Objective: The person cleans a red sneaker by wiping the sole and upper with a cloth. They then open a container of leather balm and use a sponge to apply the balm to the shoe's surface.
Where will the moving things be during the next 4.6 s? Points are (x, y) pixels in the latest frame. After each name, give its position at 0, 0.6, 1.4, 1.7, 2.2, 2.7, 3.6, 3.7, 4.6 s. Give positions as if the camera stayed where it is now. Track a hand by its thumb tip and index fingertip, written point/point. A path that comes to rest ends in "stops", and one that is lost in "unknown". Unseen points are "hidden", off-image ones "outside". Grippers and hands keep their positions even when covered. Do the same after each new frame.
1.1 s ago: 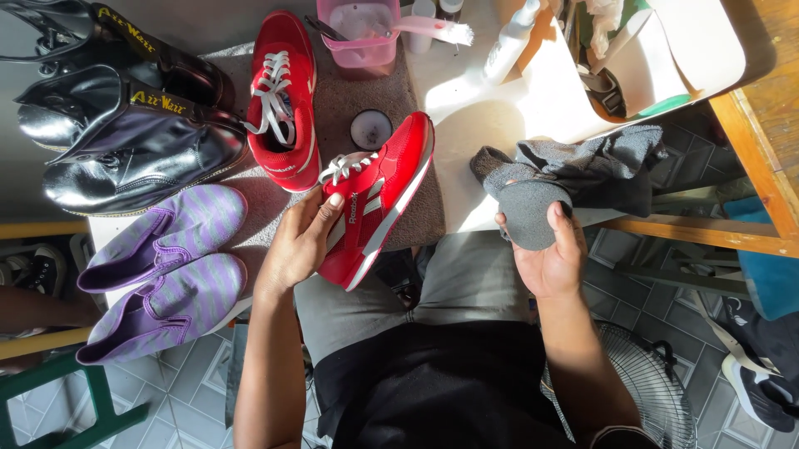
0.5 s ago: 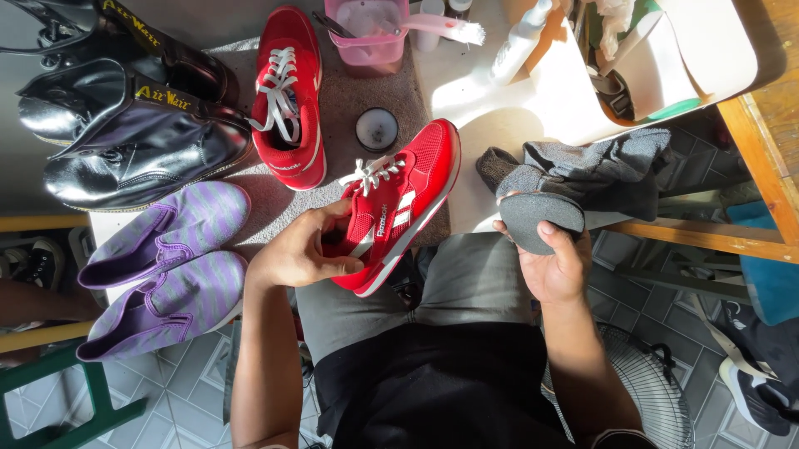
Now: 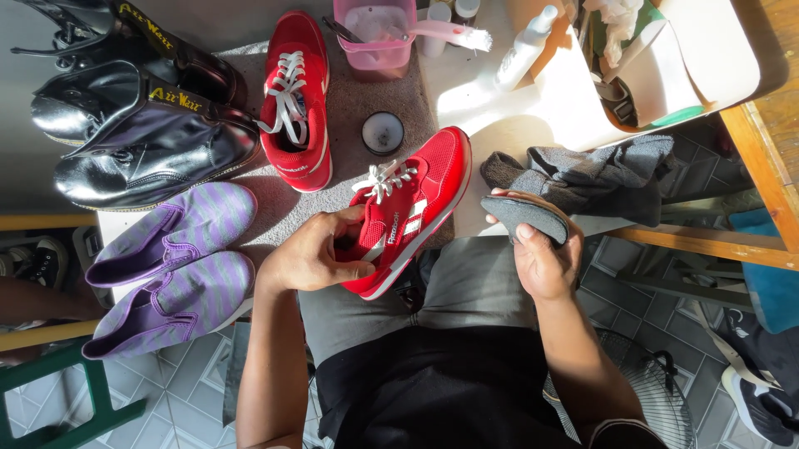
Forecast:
round grey sponge pad: (526, 218) (422, 244) (446, 203) (416, 247) (416, 221) (414, 231) (427, 205) (410, 241) (440, 233)
left hand: (384, 273)/(385, 244) (378, 276)/(373, 259) (382, 267)/(372, 251) (379, 270)/(372, 251) (378, 269)/(369, 251) (382, 269)/(373, 252) (387, 275)/(387, 238) (391, 274)/(389, 244) (393, 281)/(387, 253)
right hand: (522, 227)/(514, 201) (416, 259)/(395, 239) (435, 224)/(413, 212) (408, 256)/(391, 250) (414, 228)/(389, 222) (417, 238)/(389, 234) (424, 209)/(405, 193) (407, 245)/(386, 236) (434, 234)/(409, 238)

